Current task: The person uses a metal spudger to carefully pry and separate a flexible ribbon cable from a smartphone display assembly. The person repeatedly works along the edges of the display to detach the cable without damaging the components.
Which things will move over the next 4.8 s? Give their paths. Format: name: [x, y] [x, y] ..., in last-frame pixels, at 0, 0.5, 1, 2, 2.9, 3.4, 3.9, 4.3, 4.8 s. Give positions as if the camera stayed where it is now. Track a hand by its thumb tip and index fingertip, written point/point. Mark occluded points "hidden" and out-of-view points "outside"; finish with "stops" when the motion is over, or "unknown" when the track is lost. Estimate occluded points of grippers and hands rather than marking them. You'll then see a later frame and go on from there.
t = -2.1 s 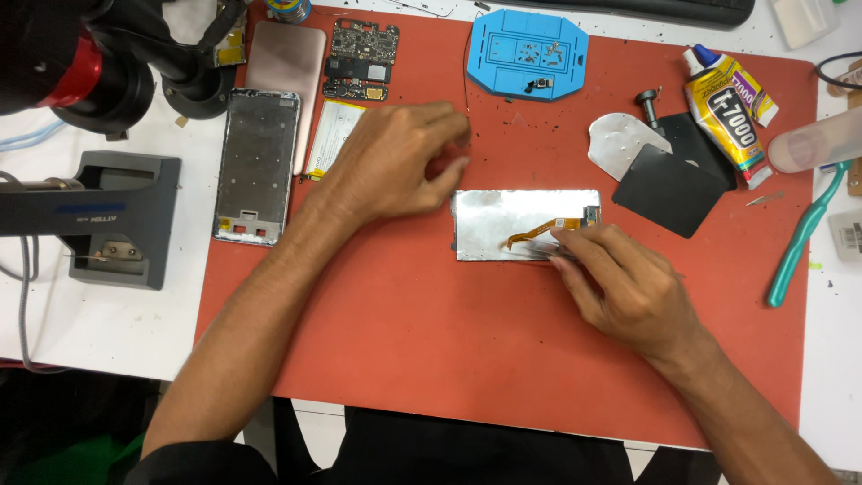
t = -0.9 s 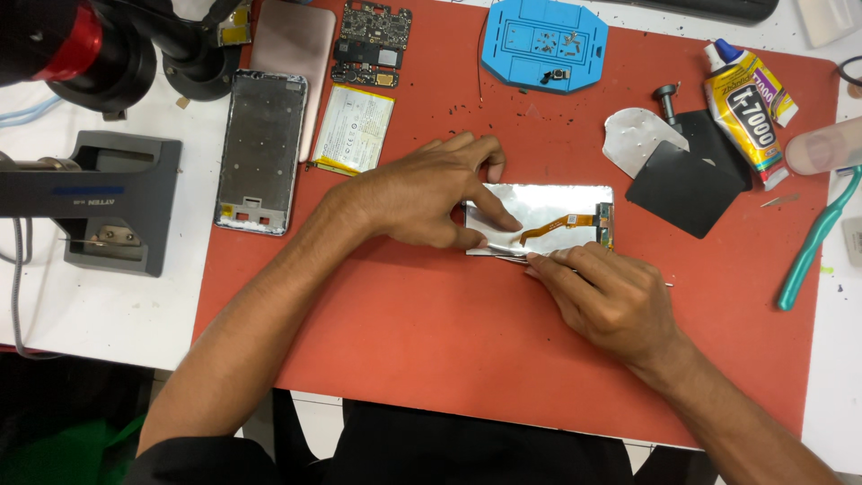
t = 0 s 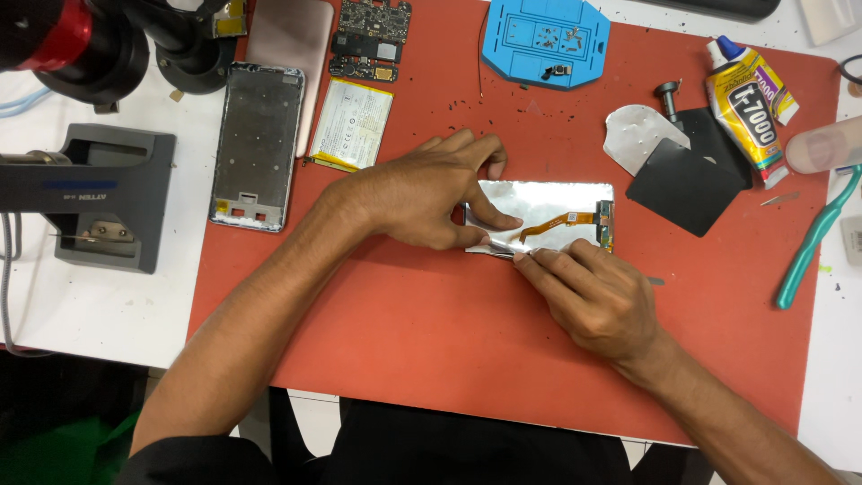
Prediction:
metal tweezers: [509, 256] [510, 258] [520, 260] [530, 259] stops
right hand: [536, 273]/[523, 265] [540, 267]/[525, 272] [553, 275]/[538, 264] [566, 268]/[558, 263] [552, 258]/[560, 252] [549, 255]/[558, 248] [553, 257]/[561, 257] [549, 259]/[557, 255] [545, 267]/[549, 258]

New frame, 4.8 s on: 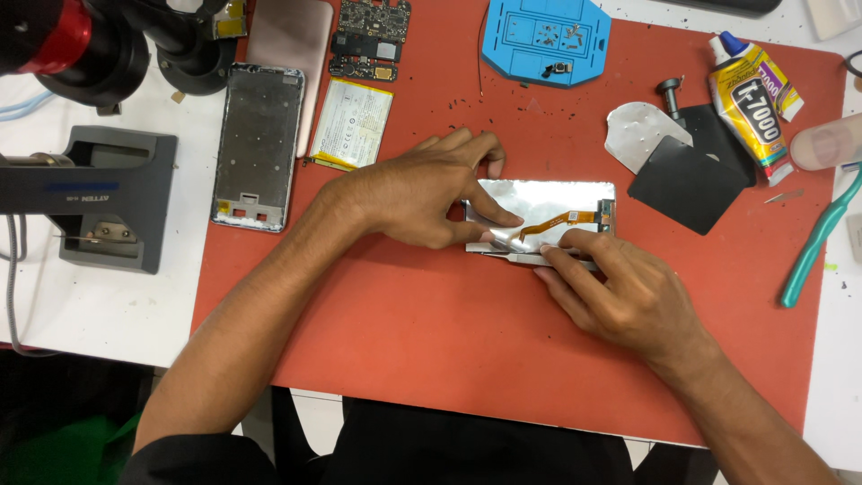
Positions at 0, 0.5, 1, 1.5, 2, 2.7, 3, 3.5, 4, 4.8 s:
metal tweezers: [529, 259] [528, 260] [525, 258] [529, 257] [529, 261] [526, 264] [528, 265] [534, 260] [548, 253] [576, 274]
left hand: [488, 236]/[510, 227] [484, 241]/[514, 220] [481, 244]/[519, 218] [480, 245]/[518, 217] [480, 244]/[517, 218] [480, 244]/[517, 216] [480, 245]/[517, 217] [473, 257]/[519, 217] [503, 265]/[530, 225] [546, 274]/[533, 270]
right hand: [546, 265]/[550, 256] [547, 268]/[546, 255] [550, 262]/[547, 261] [547, 257]/[551, 249] [547, 261]/[548, 259] [540, 262]/[544, 253] [561, 268]/[549, 265] [559, 257]/[550, 246] [563, 251]/[560, 240] [568, 278]/[593, 287]

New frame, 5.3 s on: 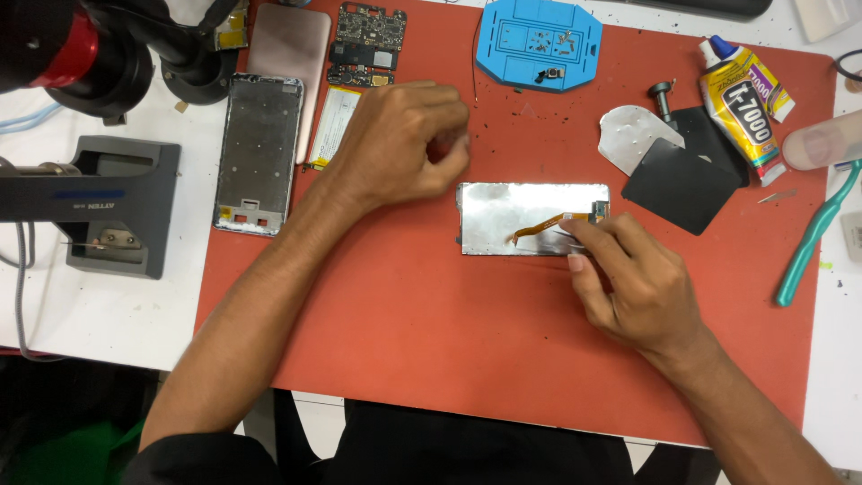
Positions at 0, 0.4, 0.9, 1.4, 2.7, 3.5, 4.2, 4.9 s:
metal tweezers: [566, 241] [526, 263] [520, 263] [504, 258] [618, 276] [526, 265] [508, 263] [515, 263]
left hand: [453, 137]/[437, 148] [485, 224]/[490, 170] [465, 258]/[498, 192] [473, 244]/[491, 215] [467, 240]/[496, 202] stops
right hand: [579, 252]/[572, 221] [544, 261]/[538, 254] [538, 260]/[528, 254] [526, 255]/[513, 253] [514, 269]/[504, 264] [512, 263]/[501, 256] [529, 271]/[523, 264] [527, 266]/[528, 264]

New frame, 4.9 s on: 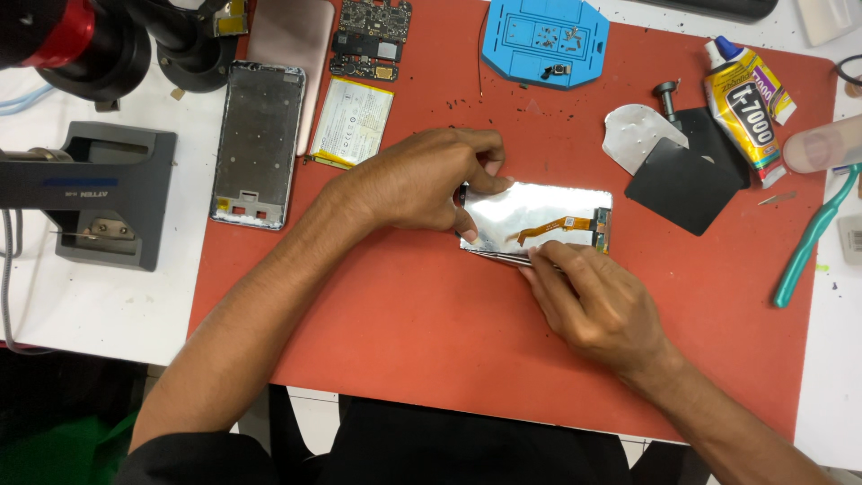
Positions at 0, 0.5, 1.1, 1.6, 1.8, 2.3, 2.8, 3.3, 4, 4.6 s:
metal tweezers: [519, 260] [514, 267] [541, 257] [558, 257] [569, 269] [574, 252] [506, 262] [502, 259] stops
left hand: [469, 240]/[503, 193] [468, 240]/[502, 194] [485, 227]/[505, 202] [544, 252]/[532, 254] [548, 268]/[534, 274] [495, 171]/[484, 170] [451, 135]/[463, 92] [467, 230]/[474, 174] [470, 233]/[477, 180] [471, 233]/[475, 181]
right hand: [531, 263]/[532, 261] [543, 269]/[534, 268] [557, 252]/[543, 241] [566, 256]/[570, 254] [562, 270]/[584, 282] [547, 253]/[579, 243] [528, 259]/[516, 259] [520, 259]/[510, 254] [522, 266]/[515, 266] [525, 273]/[518, 270]

